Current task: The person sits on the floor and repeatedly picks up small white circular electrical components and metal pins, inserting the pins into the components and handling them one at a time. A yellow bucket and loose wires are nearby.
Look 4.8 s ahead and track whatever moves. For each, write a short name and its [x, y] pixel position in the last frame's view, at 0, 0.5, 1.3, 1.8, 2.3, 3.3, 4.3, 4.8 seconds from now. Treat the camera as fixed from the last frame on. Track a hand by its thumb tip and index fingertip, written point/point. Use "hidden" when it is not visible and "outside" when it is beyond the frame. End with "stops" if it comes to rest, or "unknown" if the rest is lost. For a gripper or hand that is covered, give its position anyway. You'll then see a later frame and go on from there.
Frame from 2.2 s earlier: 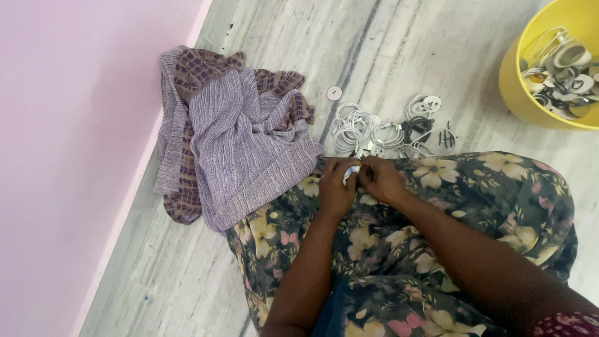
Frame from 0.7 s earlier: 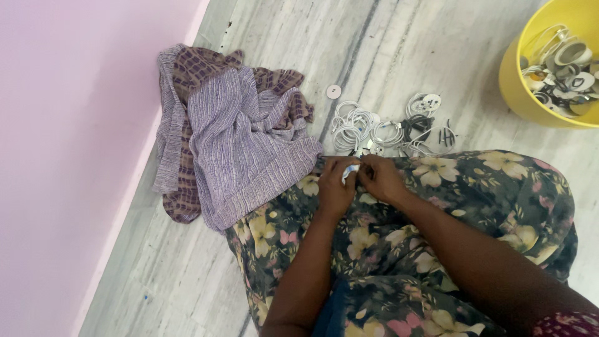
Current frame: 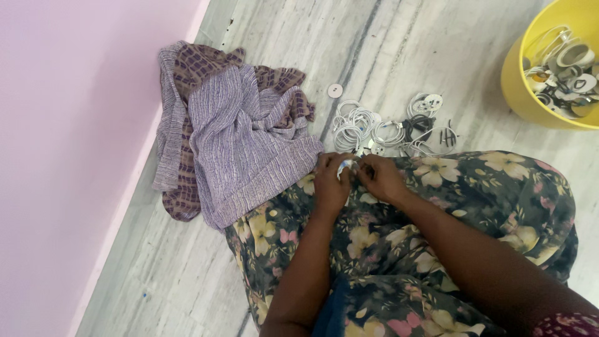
small blue and white cloth: [343, 167] [347, 172] [352, 167] [355, 169] [356, 170] [360, 172] [349, 169] [337, 167]
left hand: [347, 168]/[351, 154] [348, 175]/[350, 162] [355, 169]/[354, 157] [355, 172]/[358, 158] [357, 172]/[359, 160] [360, 176]/[363, 163] [353, 170]/[354, 159] [343, 168]/[343, 157]
right hand: [357, 172]/[360, 169] [359, 163]/[362, 163] [360, 170]/[358, 164] [361, 171]/[358, 161] [362, 171]/[359, 163] [363, 175]/[359, 164] [359, 172]/[357, 165] [355, 171]/[350, 160]

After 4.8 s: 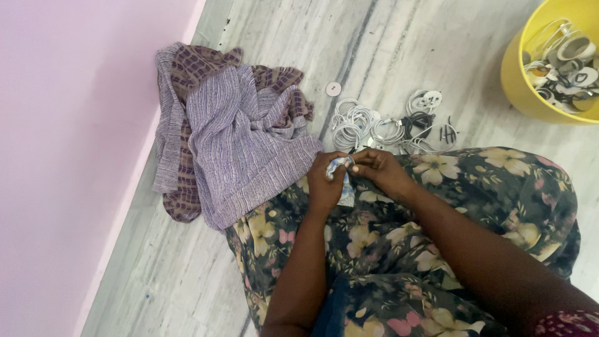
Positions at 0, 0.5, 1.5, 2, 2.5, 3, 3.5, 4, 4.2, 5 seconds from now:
right hand: [356, 169]/[350, 158] [358, 165]/[353, 146] [356, 171]/[351, 153] [355, 173]/[350, 156] [358, 165]/[355, 146] [355, 168]/[350, 154] stops

